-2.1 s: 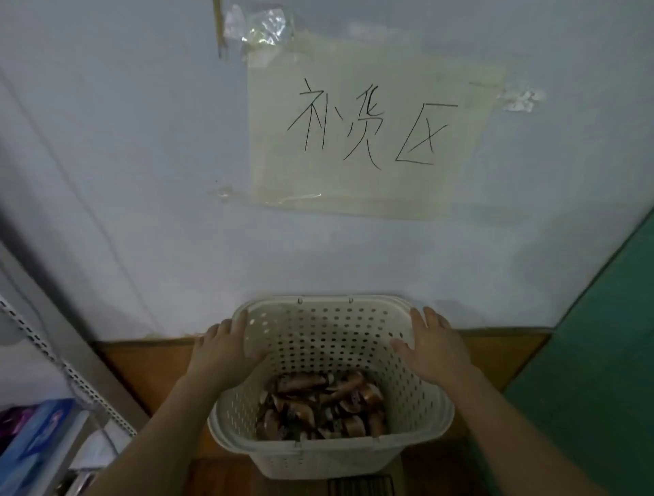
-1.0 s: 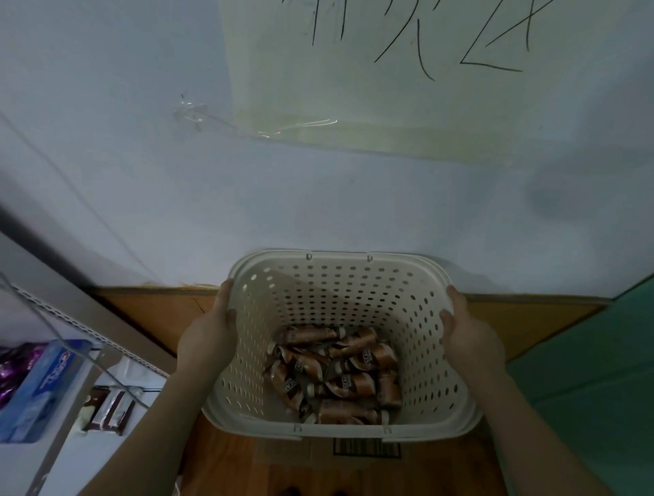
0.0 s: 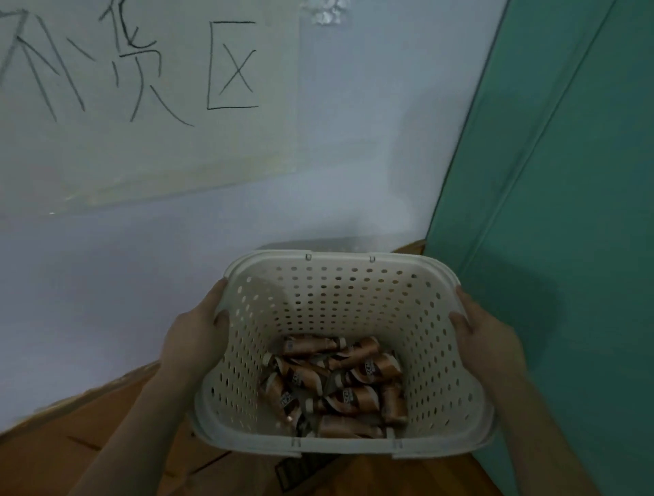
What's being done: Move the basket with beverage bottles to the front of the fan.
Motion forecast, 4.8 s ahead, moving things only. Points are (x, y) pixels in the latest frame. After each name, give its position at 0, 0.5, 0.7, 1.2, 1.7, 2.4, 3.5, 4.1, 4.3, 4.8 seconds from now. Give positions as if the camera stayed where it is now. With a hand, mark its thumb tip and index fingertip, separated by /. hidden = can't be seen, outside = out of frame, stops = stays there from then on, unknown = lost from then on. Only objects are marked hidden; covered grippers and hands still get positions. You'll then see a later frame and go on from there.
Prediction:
white perforated plastic basket: (342, 356) (409, 460) outside outside hidden hidden hidden hidden hidden hidden
left hand: (222, 307)/(221, 276) (323, 320)/(332, 290) (371, 364)/(385, 330) outside outside unknown
right hand: (454, 313)/(460, 287) outside outside unknown

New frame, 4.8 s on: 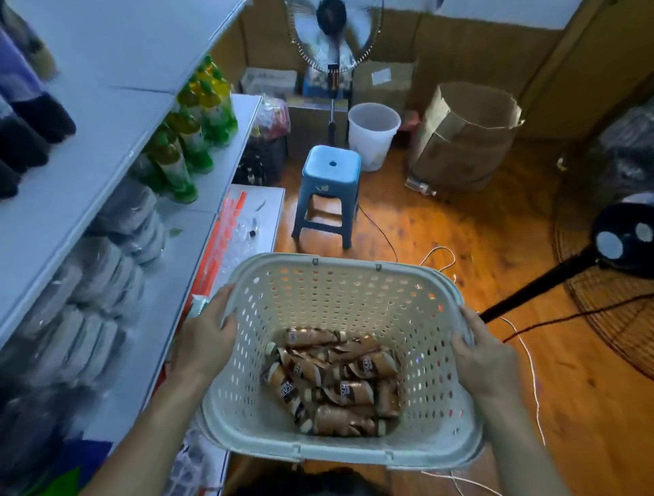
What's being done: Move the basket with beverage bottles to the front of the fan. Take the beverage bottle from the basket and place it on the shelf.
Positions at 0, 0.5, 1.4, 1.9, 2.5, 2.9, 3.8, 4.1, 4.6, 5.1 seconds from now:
white perforated plastic basket: (342, 361) (329, 250) (341, 148) (330, 111) (339, 99) (334, 105) stops
brown Nescafe coffee bottle: (301, 366) (301, 366) (301, 366) (301, 366) (301, 366) (301, 366) (301, 366) (301, 366) (301, 366) (313, 152)
brown Nescafe coffee bottle: (369, 366) (369, 366) (369, 366) (369, 366) (369, 366) (369, 366) (369, 366) (369, 366) (369, 366) (343, 153)
left hand: (234, 313)/(230, 283) (244, 206)/(243, 184) (279, 117)/(278, 105) (276, 86)/(274, 75) (291, 80)/(287, 69) (291, 88)/(287, 78) (304, 90)/(301, 83) (320, 113)/(314, 112) (321, 148)/(313, 157) (318, 151)/(311, 156)
right hand: (456, 330)/(461, 306) (425, 233)/(431, 215) (406, 135)/(412, 125) (391, 97)/(397, 90) (389, 89)/(393, 85) (380, 94)/(385, 91) (363, 99)/(367, 91) (347, 114)/(351, 113) (343, 148)/(348, 144) (350, 153)/(348, 147)

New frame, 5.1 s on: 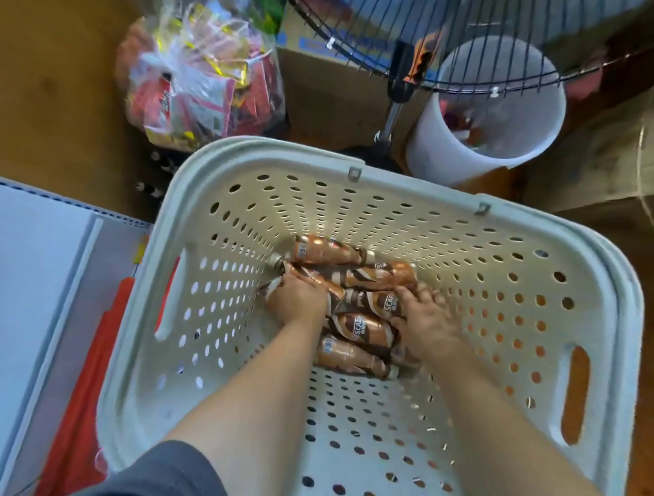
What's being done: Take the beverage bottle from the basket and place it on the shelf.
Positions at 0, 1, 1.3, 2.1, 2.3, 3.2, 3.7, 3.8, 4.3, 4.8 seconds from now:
brown Nescafe coffee bottle: (309, 280) (309, 279) (341, 265) (283, 198) (204, 188) hidden hidden hidden hidden hidden
brown Nescafe coffee bottle: (382, 303) (367, 288) (385, 288) (372, 190) (311, 164) hidden hidden hidden hidden hidden
left hand: (321, 285)/(302, 287) (345, 317)/(320, 303) (400, 346)/(358, 296) unknown
right hand: (400, 317)/(402, 281) (375, 323)/(389, 306) (382, 353)/(405, 305) unknown

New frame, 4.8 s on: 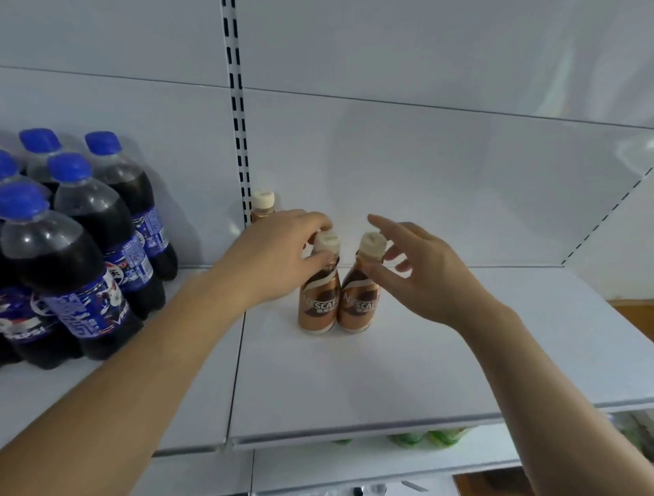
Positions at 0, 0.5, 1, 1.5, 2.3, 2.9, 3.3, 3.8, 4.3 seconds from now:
brown Nescafe coffee bottle: (320, 287) (328, 259) (313, 233) (304, 229) (304, 232) (320, 265) (320, 265) hidden hidden
brown Nescafe coffee bottle: (361, 287) (356, 265) (339, 246) (334, 242) (334, 241) (335, 242) (335, 242) hidden hidden
left hand: (332, 253)/(330, 226) (331, 242)/(324, 230) (306, 222)/(299, 214) (303, 217)/(293, 209) (309, 214)/(313, 188) (343, 223)/(339, 189) (467, 300)/(459, 237) outside outside
right hand: (367, 267)/(370, 217) (354, 240)/(349, 214) (337, 223)/(330, 199) (331, 213)/(326, 189) (336, 224)/(336, 191) (364, 247)/(376, 211) (460, 324)/(499, 276) outside outside

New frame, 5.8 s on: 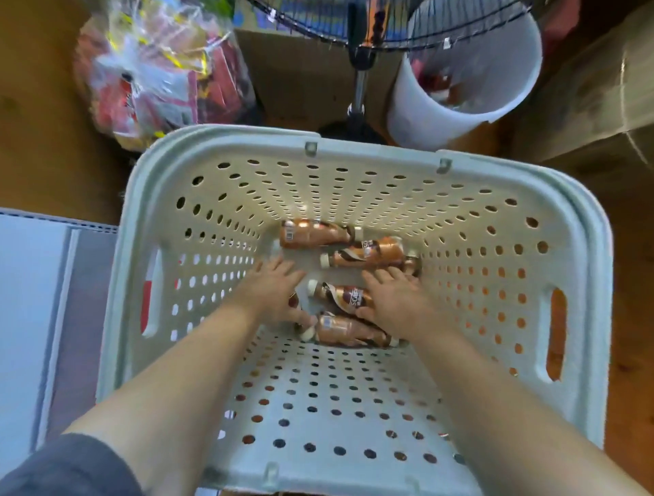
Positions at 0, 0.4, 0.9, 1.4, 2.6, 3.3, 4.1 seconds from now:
brown Nescafe coffee bottle: (289, 302) (292, 304) (289, 303) (292, 286) (174, 399) hidden hidden
brown Nescafe coffee bottle: (347, 298) (348, 297) (348, 298) (354, 300) (378, 366) hidden hidden
left hand: (317, 321)/(305, 267) (289, 314)/(292, 286) (293, 318)/(276, 288) (309, 293)/(280, 277) (254, 415)/(219, 267) unknown
right hand: (354, 306)/(366, 269) (361, 316)/(366, 283) (368, 313)/(370, 284) (359, 315)/(379, 306) (343, 442)/(429, 266) unknown

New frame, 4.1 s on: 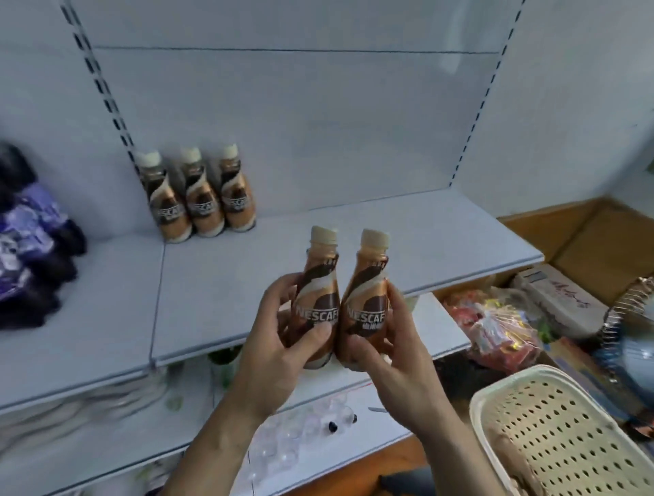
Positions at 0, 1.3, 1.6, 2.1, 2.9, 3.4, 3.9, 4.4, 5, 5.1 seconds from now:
brown Nescafe coffee bottle: (316, 301) (186, 258) (177, 246) (173, 227) (174, 225) (172, 229) (172, 229) (172, 229) hidden hidden
brown Nescafe coffee bottle: (366, 303) (224, 245) (207, 230) (199, 214) (199, 213) (196, 212) (196, 212) hidden hidden hidden
left hand: (327, 326)/(310, 280) (202, 287)/(168, 254) (188, 275)/(157, 248) (181, 253)/(156, 229) (182, 250)/(158, 224) (179, 271)/(136, 246) (236, 299)/(210, 255) (445, 376)/(431, 310) outside/(610, 436) (599, 495)/(605, 436)
right hand: (352, 343)/(377, 283) (228, 285)/(244, 240) (218, 271)/(232, 223) (215, 252)/(227, 209) (208, 251)/(227, 208) (222, 263)/(245, 228) (262, 297)/(291, 263) (474, 403)/(519, 375) outside outside

